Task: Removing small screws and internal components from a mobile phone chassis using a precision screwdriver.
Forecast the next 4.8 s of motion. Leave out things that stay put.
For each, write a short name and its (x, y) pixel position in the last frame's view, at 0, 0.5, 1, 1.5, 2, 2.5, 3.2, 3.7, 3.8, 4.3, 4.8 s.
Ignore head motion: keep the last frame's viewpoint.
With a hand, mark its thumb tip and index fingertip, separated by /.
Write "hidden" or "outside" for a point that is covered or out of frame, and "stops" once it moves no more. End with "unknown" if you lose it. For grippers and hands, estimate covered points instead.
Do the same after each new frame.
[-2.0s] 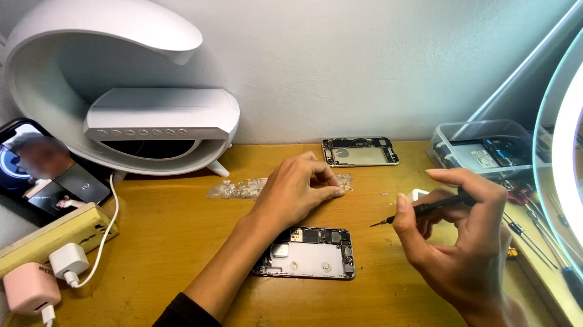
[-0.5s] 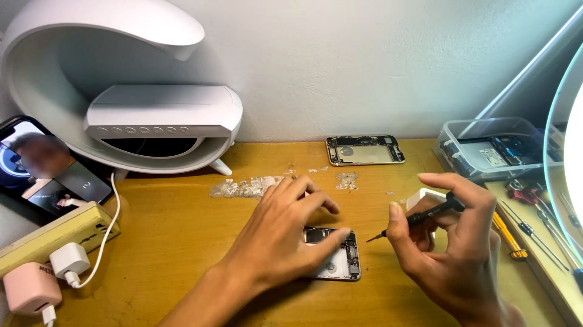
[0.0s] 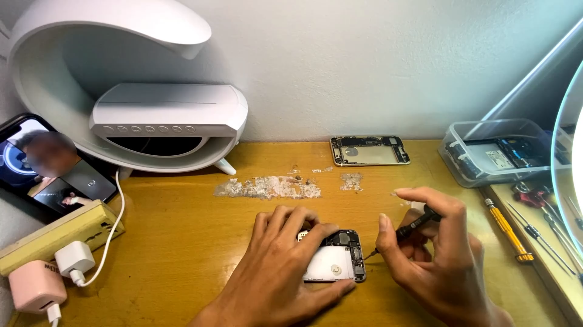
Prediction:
black precision screwdriver: (404, 232) (397, 238) (386, 254) (385, 250) (387, 247) (389, 244) (396, 241) (395, 244) (395, 244) (383, 252) (382, 250)
left hand: (353, 286)/(337, 233) (352, 286)/(337, 232) (353, 285)/(334, 237) (352, 286)/(335, 235) (353, 286)/(335, 236) (353, 285)/(337, 235) (350, 268)/(337, 255) (341, 257)/(328, 255) (340, 256)/(327, 256) (339, 257)/(325, 257) (340, 257)/(322, 256)
right hand: (381, 223)/(405, 192) (371, 234)/(391, 207) (360, 251)/(390, 233) (375, 253)/(379, 229) (366, 248)/(379, 227) (372, 245)/(382, 217) (376, 240)/(405, 209) (376, 236)/(393, 217) (374, 239)/(391, 217) (370, 252)/(377, 226) (366, 250)/(373, 225)

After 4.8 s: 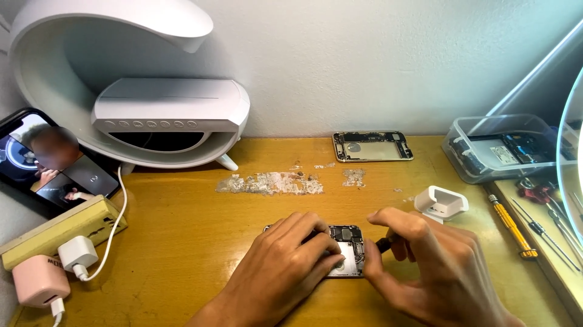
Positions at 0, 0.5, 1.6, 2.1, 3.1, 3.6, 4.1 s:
black precision screwdriver: (384, 244) (383, 245) (388, 247) (399, 244) (387, 254) (387, 253) (395, 247)
left hand: (342, 252)/(324, 251) (339, 252)/(330, 250) (345, 269)/(337, 260) (340, 261)/(337, 256) (339, 261)/(333, 256) stops
right hand: (368, 245)/(375, 220) (360, 245)/(374, 217) (367, 246)/(394, 218) (383, 234)/(397, 218) (362, 251)/(382, 225) (363, 252)/(381, 228) (380, 241)/(391, 220)

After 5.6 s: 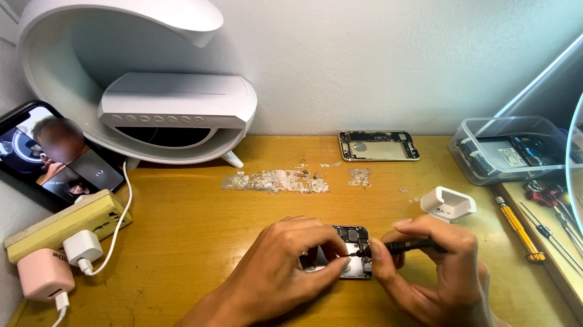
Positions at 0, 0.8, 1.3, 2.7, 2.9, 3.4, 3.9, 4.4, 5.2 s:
black precision screwdriver: (395, 247) (517, 191) (495, 190) (497, 188) (498, 189) (495, 189) stops
left hand: (344, 262)/(340, 262) (363, 210)/(363, 211) (376, 194)/(370, 193) (379, 193)/(370, 192) (372, 175)/(366, 176) (370, 188)/(360, 184) (374, 184)/(363, 180) (393, 190)/(364, 177) (379, 187)/(368, 185)
right hand: (373, 244)/(409, 222) (503, 167)/(556, 157) (474, 172)/(529, 163) (475, 173)/(530, 162) (476, 171)/(531, 159) (473, 172)/(528, 160) (471, 173)/(526, 160) (468, 177)/(521, 162) (473, 175)/(527, 161)

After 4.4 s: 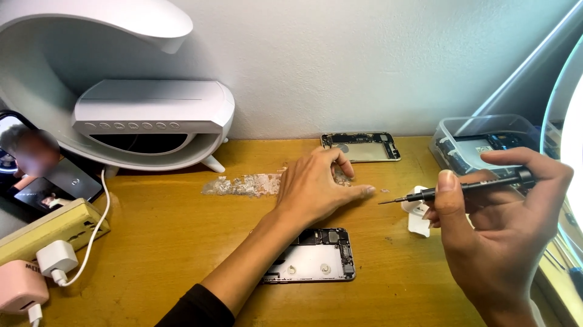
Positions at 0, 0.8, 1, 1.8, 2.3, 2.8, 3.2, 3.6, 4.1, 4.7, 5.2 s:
black precision screwdriver: (463, 188) (466, 188) (467, 187) (507, 183) (483, 200) (438, 204) (354, 214) (407, 232) (407, 231) (407, 224) (368, 234)
open phone chassis with logic board: (302, 255) (302, 255) (302, 255) (302, 255) (301, 257) (286, 253) (279, 265) (299, 245) (304, 253) (302, 257) (298, 256)
small white plastic stand: (421, 208) (421, 208) (421, 208) (421, 208) (428, 206) (383, 205) (308, 229) (298, 230) stops
left hand: (375, 191)/(347, 179) (362, 188)/(352, 187) (359, 184)/(352, 188) (357, 177)/(351, 183) (290, 298)/(274, 228) (272, 287)/(258, 243) (260, 273)/(237, 274) (277, 261)/(270, 260) (278, 253)/(279, 237) (270, 264)/(298, 235) (262, 259)/(296, 232)
right hand: (442, 176)/(491, 160) (447, 173)/(496, 159) (447, 173)/(499, 159) (523, 169)/(524, 136) (428, 211)/(437, 180) (388, 224)/(389, 194) (333, 251)/(310, 219) (357, 246)/(338, 218) (357, 244)/(351, 239) (372, 225)/(435, 175) (343, 236)/(358, 195)

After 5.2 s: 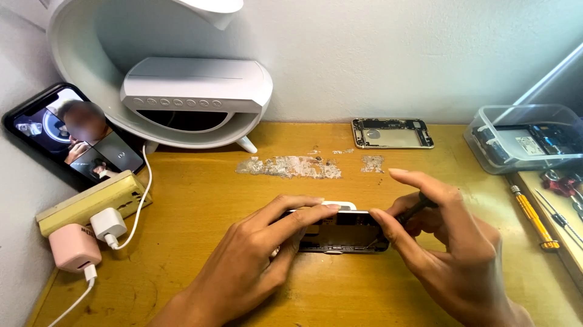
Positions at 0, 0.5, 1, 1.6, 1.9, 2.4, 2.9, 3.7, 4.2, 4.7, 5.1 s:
black precision screwdriver: (406, 215) (408, 212) (400, 197) (402, 200) (399, 206) (401, 208) (414, 211) (399, 216) (396, 215) stops
left hand: (301, 234)/(336, 209) (300, 234)/(336, 209) (300, 231)/(335, 210) (302, 230)/(335, 210) (304, 231)/(335, 211) (302, 234)/(336, 210) (328, 260)/(327, 231) (330, 253)/(323, 249) (324, 248)/(320, 248) stops
right hand: (379, 216)/(398, 176) (381, 216)/(401, 173) (378, 189)/(371, 164) (383, 191)/(381, 155) (396, 192)/(385, 157) (379, 215)/(386, 171) (391, 211)/(419, 170) (379, 214)/(393, 180) (376, 214)/(389, 181) stops

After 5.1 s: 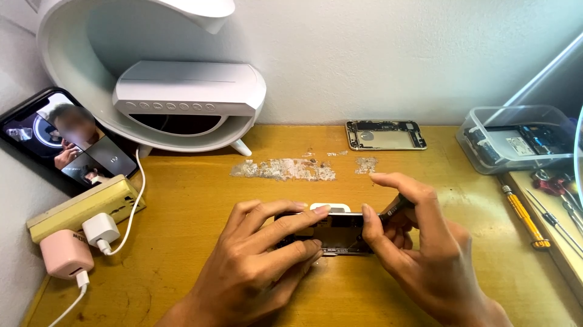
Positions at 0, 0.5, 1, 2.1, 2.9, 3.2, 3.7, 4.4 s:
black precision screwdriver: (387, 213) (379, 200) (381, 198) (388, 221) (385, 218) (381, 216) (382, 214) (369, 199)
right hand: (367, 215)/(379, 180) (370, 199)/(351, 160) (364, 191)/(356, 159) (365, 217)/(390, 185) (368, 212)/(381, 184) (365, 214)/(368, 186) (364, 211)/(369, 184) (359, 192)/(338, 158)

